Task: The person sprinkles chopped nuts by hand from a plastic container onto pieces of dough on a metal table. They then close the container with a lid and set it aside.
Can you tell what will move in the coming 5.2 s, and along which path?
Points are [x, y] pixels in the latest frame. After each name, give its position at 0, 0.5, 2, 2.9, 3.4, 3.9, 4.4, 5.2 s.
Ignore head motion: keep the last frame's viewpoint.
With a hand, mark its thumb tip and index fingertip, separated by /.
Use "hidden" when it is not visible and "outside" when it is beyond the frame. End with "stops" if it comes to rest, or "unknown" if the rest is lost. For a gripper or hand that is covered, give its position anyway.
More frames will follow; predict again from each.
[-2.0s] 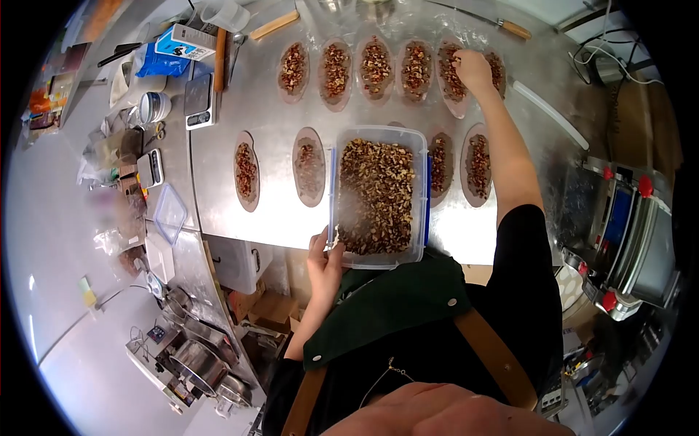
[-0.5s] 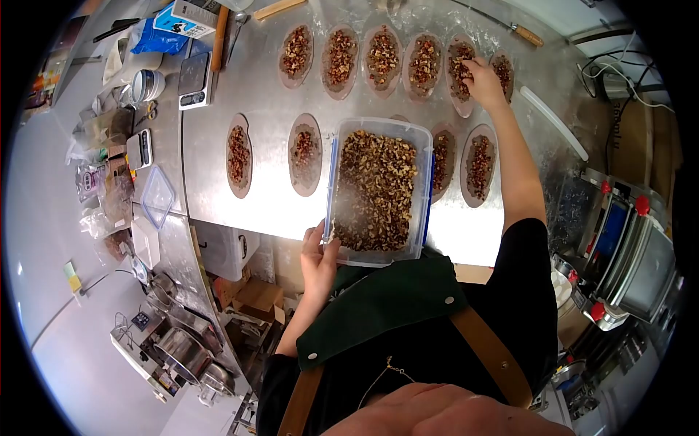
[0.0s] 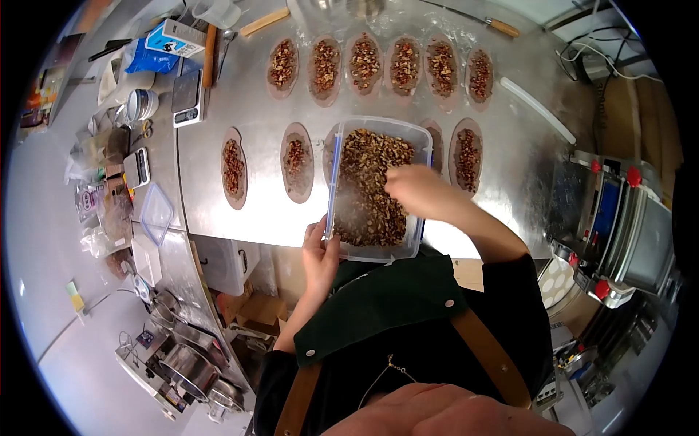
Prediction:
clear plastic container of chopped nuts with blue clips: [377, 189] [393, 192] [373, 185] [391, 188] [400, 176] [391, 172] stops
left hand: [335, 237]/[331, 215] [345, 239]/[342, 214] [332, 236]/[326, 214] [345, 240]/[343, 215] [353, 225]/[351, 200] [347, 222]/[344, 198] stops
right hand: [404, 197]/[397, 194] [412, 196]/[408, 195] [458, 79]/[456, 74] [409, 173]/[401, 165] [480, 81]/[481, 75] [482, 67]/[482, 59] [483, 68]/[483, 57] [484, 89]/[484, 77]

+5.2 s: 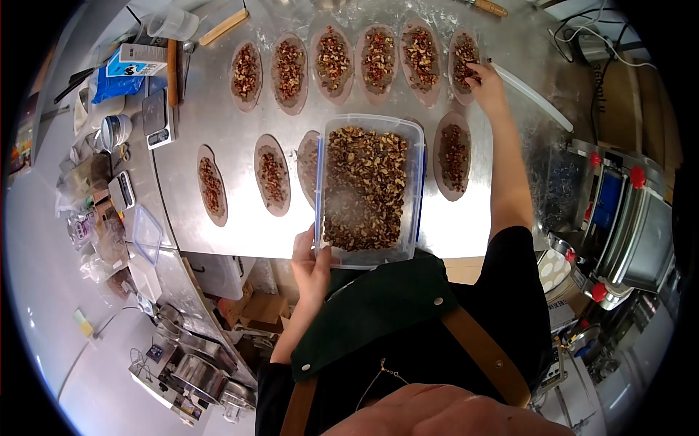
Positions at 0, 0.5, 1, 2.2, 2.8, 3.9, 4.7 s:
left hand: [324, 249]/[320, 223] [325, 250]/[321, 224] [327, 250]/[321, 225] [330, 254]/[325, 227] [331, 256]/[325, 229] [331, 257]/[322, 232] [329, 262]/[323, 235]
right hand: [470, 78]/[469, 64] [494, 69]/[495, 65] [492, 59]/[496, 57] [478, 63]/[481, 61] [486, 56]/[483, 59] [467, 79]/[474, 73] [438, 58]/[436, 52]

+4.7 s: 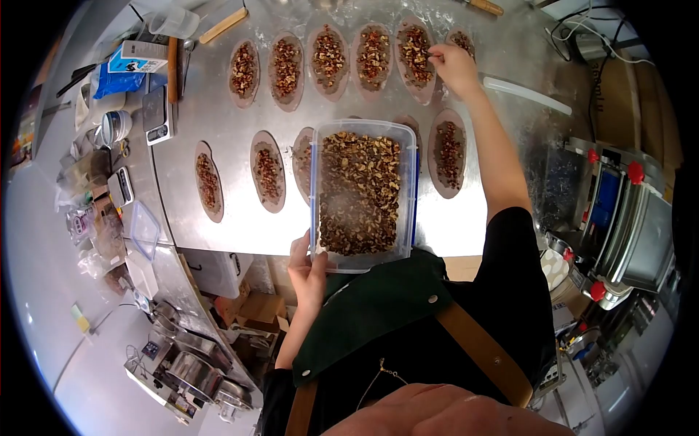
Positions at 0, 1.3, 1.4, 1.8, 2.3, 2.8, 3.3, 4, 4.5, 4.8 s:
clear plastic container of chopped nuts with blue clips: [363, 195] [356, 227] [356, 233] [354, 243] [358, 242] [342, 237] [344, 236] [349, 239] [356, 236] [360, 241]
left hand: [322, 256]/[316, 230] [314, 281]/[307, 257] [314, 286]/[307, 262] [314, 291]/[307, 269] [316, 289]/[311, 266] [306, 288]/[296, 265] [307, 288]/[296, 264] [310, 291]/[304, 267] [316, 287]/[310, 264] [318, 290]/[312, 267]
right hand: [433, 55]/[431, 49] [347, 206]/[335, 191] [348, 216]/[336, 201] [356, 222]/[352, 217] [381, 221]/[378, 209] [456, 144]/[454, 134] [457, 147]/[455, 135] [458, 156]/[459, 146] [395, 218]/[386, 214] [379, 208]/[371, 197]

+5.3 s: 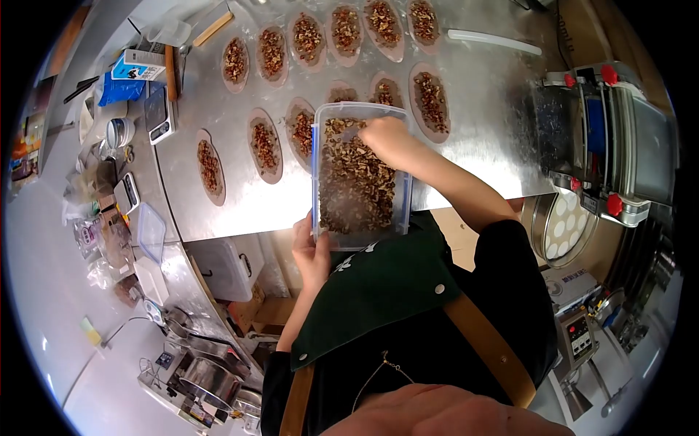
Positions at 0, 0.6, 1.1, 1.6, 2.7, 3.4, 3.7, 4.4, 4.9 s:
clear plastic container of chopped nuts with blue clips: [362, 177] [352, 175] [353, 176] [353, 177] [355, 179] [341, 197] [328, 200] [311, 199] [310, 199]
left hand: [323, 234]/[314, 209] [319, 234]/[311, 211] [318, 235]/[310, 212] [318, 235]/[310, 212] [327, 239]/[314, 218] [320, 260]/[306, 237] [305, 260]/[291, 238] [292, 258]/[278, 236] [292, 260]/[279, 240]
right hand: [376, 142]/[374, 142] [438, 111]/[438, 102] [444, 101]/[444, 97] [455, 101]/[451, 94] [422, 101]/[419, 98] [353, 178]/[351, 179] [342, 170]/[340, 170] [390, 104]/[391, 98] [390, 102]/[394, 95]

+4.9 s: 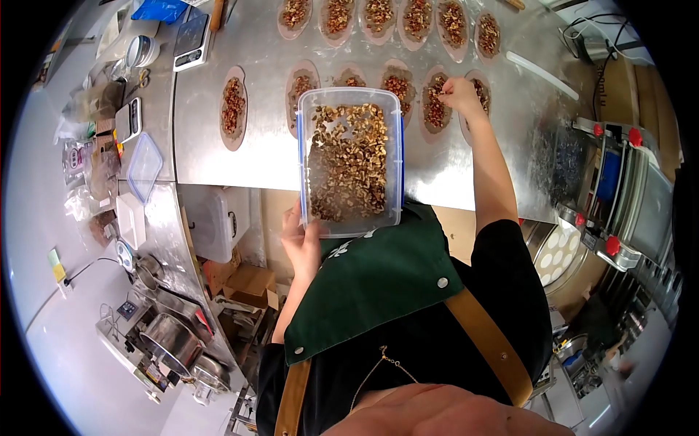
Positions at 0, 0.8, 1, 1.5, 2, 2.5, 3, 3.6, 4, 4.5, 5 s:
clear plastic container of chopped nuts with blue clips: [349, 162] [352, 168] [348, 171] [347, 176] [360, 173] [362, 174] [356, 176] stops
left hand: [313, 223]/[304, 198] [315, 225]/[306, 201] [314, 229]/[304, 206] [315, 235]/[305, 211] [322, 229]/[314, 205] [323, 231]/[315, 206] [320, 234]/[312, 208] stops
right hand: [440, 96]/[446, 90] [427, 100]/[423, 98] [424, 102]/[422, 101] [438, 92]/[438, 91] [393, 145]/[389, 143] [359, 168]/[357, 164] [443, 111]/[444, 106] [447, 104]/[446, 98] [461, 107]/[456, 102] [456, 120]/[456, 115] [451, 123]/[452, 117]

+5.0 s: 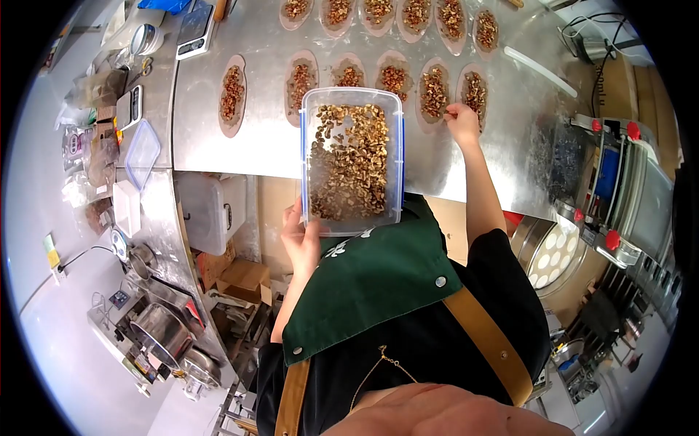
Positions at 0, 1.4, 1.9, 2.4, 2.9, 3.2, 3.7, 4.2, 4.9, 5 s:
clear plastic container of chopped nuts with blue clips: [352, 161] [294, 178] [288, 175] [301, 158] [287, 155] [286, 156] [283, 156] [284, 156] stops
left hand: [315, 220]/[305, 194] [259, 228]/[253, 205] [244, 217]/[242, 194] [257, 205]/[253, 180] [253, 209]/[247, 188] stops
right hand: [448, 114]/[449, 109] [299, 170]/[297, 163] [281, 175]/[283, 176] [299, 131]/[298, 123] [395, 71]/[400, 68] [394, 72]/[398, 67] [391, 85]/[401, 74] [394, 95]/[401, 81] [395, 90]/[397, 83] [353, 97]/[351, 93]

